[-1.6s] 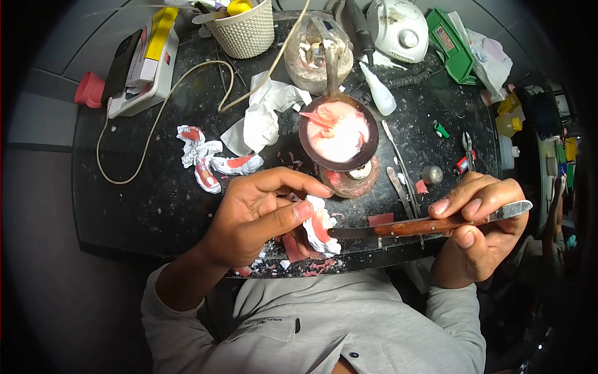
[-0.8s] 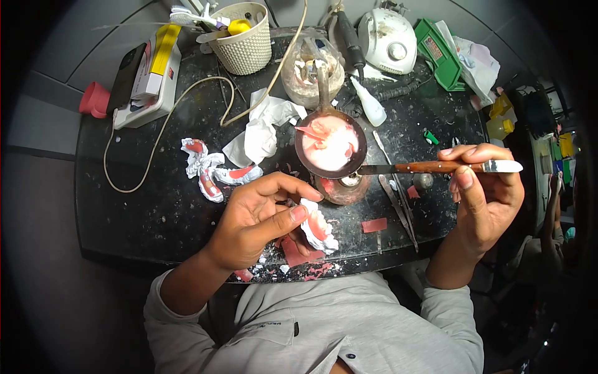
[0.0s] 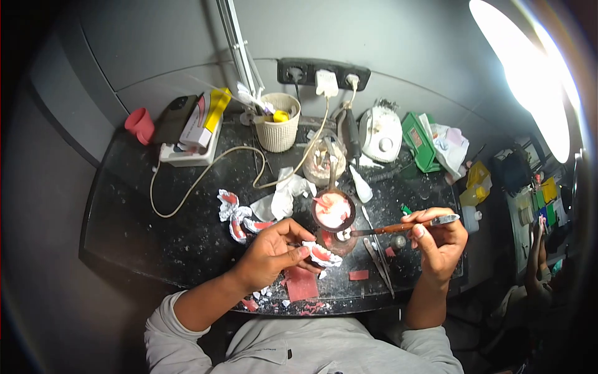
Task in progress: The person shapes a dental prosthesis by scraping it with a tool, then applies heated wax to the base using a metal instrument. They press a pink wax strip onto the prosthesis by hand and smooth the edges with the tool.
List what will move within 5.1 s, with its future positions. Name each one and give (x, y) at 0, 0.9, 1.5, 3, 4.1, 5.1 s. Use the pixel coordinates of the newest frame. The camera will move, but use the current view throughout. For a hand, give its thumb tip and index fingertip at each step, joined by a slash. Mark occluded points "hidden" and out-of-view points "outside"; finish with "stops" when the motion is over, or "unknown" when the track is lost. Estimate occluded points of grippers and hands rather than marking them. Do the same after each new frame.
wax knife with wooden handle: (402, 227) (390, 248) (386, 248) (383, 246) (377, 259) (375, 259)
right hand: (417, 226)/(423, 215) (405, 248)/(412, 239) (400, 249)/(409, 237) (401, 244)/(408, 231) (385, 260)/(397, 249) (381, 268)/(398, 253)

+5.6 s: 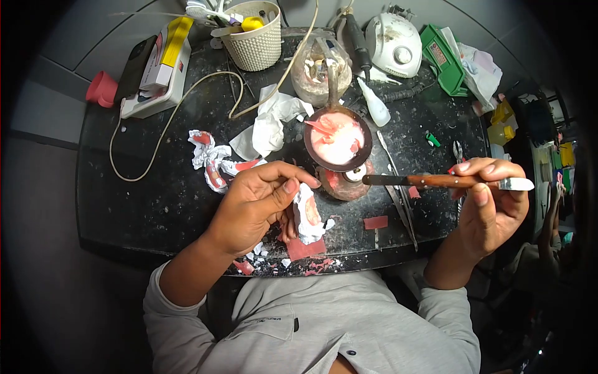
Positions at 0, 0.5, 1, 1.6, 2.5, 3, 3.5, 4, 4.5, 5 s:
white dental cast with pink wax: (308, 214) (309, 216) (309, 222) (310, 225) (309, 223) (308, 221) (310, 221) (310, 221) (310, 223) (319, 221)
wax knife with wooden handle: (444, 181) (444, 162) (403, 221) (400, 215) (438, 154) (421, 212) (402, 222) (406, 224) (406, 211) (440, 156)
left hand: (295, 180)/(312, 185) (296, 177)/(309, 179) (297, 188)/(313, 187) (300, 192)/(313, 192) (299, 187)/(310, 187) stops
right hand: (474, 182)/(484, 165) (480, 171)/(488, 152) (416, 233)/(433, 210) (419, 218)/(437, 198) (466, 160)/(476, 141) (462, 219)/(473, 191) (422, 225)/(440, 202) (425, 231)/(443, 208) (428, 224)/(444, 199) (468, 163)/(480, 146)

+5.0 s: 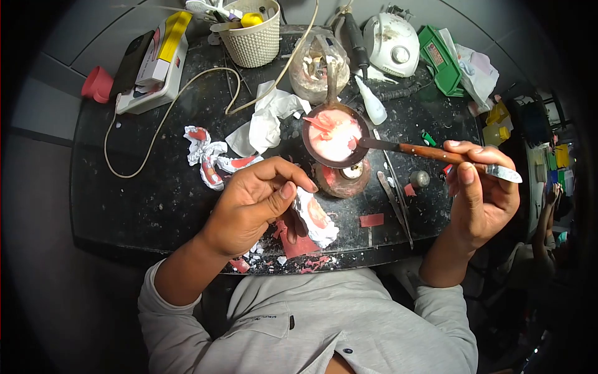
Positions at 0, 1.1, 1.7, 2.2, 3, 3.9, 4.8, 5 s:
white dental cast with pink wax: (317, 218) (297, 241) (162, 175) (162, 117) (155, 133) (172, 221) (177, 221) (178, 220)
wax knife with wooden handle: (437, 154) (462, 142) (433, 143) (430, 136) (386, 143) stops
small pink wax strip: (372, 221) (372, 221) (372, 221) (372, 221) (373, 225) (378, 169) (351, 182) (358, 217)
left hand: (293, 181)/(307, 182) (258, 204)/(267, 200) (157, 147)/(172, 120) (168, 125)/(177, 111) (167, 151)/(145, 115) (205, 229)/(156, 193) (214, 223)/(160, 206) (215, 221)/(163, 206)
right hand: (466, 161)/(477, 145) (491, 154)/(497, 134) (446, 145)/(449, 131) (434, 139)/(437, 132) (386, 237)/(389, 227) (400, 182)/(403, 176) (377, 193)/(376, 189) (377, 212)/(378, 205)

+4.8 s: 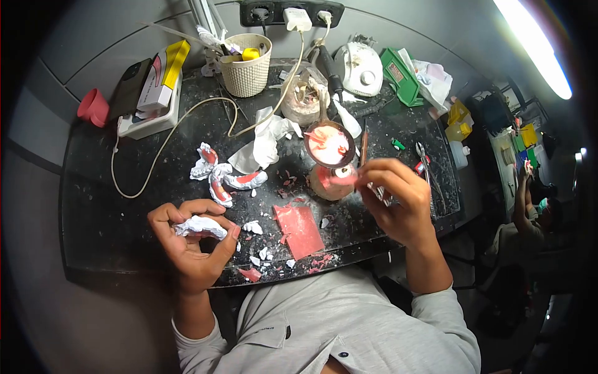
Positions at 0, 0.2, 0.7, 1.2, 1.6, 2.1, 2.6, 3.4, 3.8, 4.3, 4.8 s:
white dental cast with pink wax: (200, 227) (200, 227) (193, 226) (193, 224) (192, 223) (247, 225) (307, 220) (342, 241) (342, 246) (347, 240) (339, 241)
small pink wax strip: (345, 180) (355, 206) (354, 166) (364, 173) (350, 170) (337, 229) (313, 228) (337, 241) (339, 244) (336, 241) (334, 242)
left hand: (234, 228)/(184, 213) (233, 227)/(187, 212) (230, 227)/(182, 209) (229, 223)/(182, 196) (226, 224)/(184, 197) (242, 252)/(250, 194) (300, 225)/(304, 194) (317, 242)/(340, 217) (305, 238)/(341, 221) (333, 241)/(336, 220) (336, 247)/(342, 224)
right hand: (366, 185)/(366, 179) (369, 198)/(369, 193) (365, 160)/(366, 159) (381, 174)/(381, 164) (364, 175)/(363, 168) (351, 228)/(348, 221) (329, 228)/(325, 218) (356, 246)/(362, 239) (361, 254)/(368, 250) (362, 249)/(374, 238) (347, 247)/(341, 232)

